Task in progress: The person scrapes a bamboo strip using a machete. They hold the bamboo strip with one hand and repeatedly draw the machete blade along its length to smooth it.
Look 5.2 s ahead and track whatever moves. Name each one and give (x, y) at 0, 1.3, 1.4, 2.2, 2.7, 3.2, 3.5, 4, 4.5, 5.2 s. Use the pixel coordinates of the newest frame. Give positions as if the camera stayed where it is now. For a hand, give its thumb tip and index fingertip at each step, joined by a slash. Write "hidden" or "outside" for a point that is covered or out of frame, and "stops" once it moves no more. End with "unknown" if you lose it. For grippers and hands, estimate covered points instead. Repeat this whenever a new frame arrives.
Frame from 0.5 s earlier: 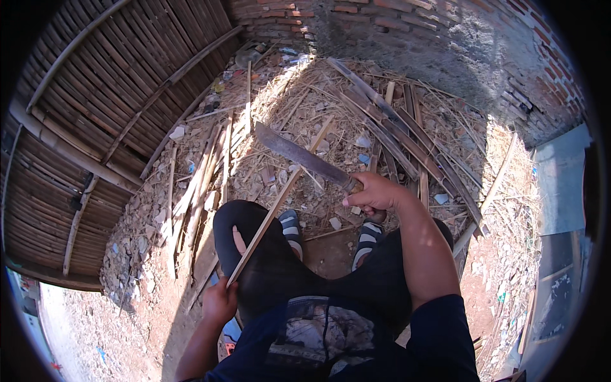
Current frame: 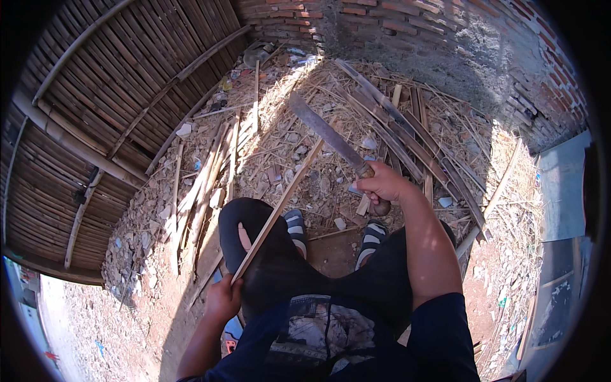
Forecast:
machete: (336, 143) (379, 113) (368, 114) (406, 112) (393, 111) (398, 119) (385, 124) (361, 112) (370, 127) (349, 144)
pale bamboo strip: (279, 208) (307, 195) (293, 190) (205, 293) (197, 307) stops
brown bamboo strip: (233, 158) (233, 158) (233, 158) (233, 158) (233, 158) (233, 158) (210, 148) (175, 140) (175, 156) (256, 125)
left hand: (239, 281)/(235, 282) (260, 282)/(250, 282) (251, 280)/(244, 280) (224, 342)/(221, 345) (231, 297)/(213, 292) (238, 237)/(228, 237) (236, 241)/(233, 241) (173, 207)/(168, 205) (106, 147)/(116, 145) (163, 62)/(194, 72)
right hand: (354, 186)/(355, 177) (390, 151)/(397, 144) (381, 156)/(389, 148) (393, 143)/(400, 144) (384, 147)/(392, 147) (389, 152)/(396, 153) (377, 154)/(384, 153) (356, 152)/(363, 151) (367, 164)/(375, 161) (358, 179)/(369, 173)

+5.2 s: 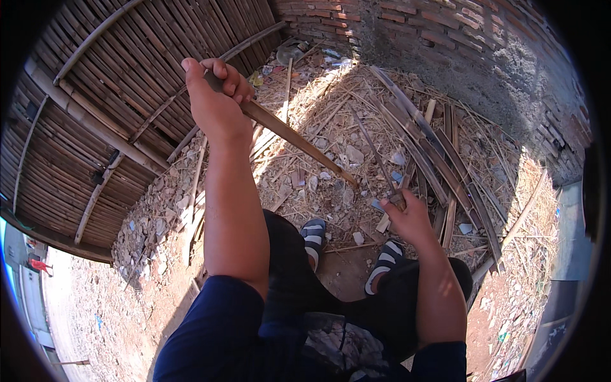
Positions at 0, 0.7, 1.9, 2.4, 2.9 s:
machete: (380, 164) (339, 158) (344, 194) (333, 196) (354, 149)
brown bamboo strip: (284, 132) (255, 152) (257, 157) (258, 161) (257, 154)
left hand: (183, 62)/(219, 75) (159, 112)/(178, 110) (174, 108)/(190, 109) stops
right hand: (385, 204)/(396, 197) (332, 192)/(341, 190) (339, 218)/(349, 212) (337, 224)/(347, 219) (343, 193)/(355, 189)

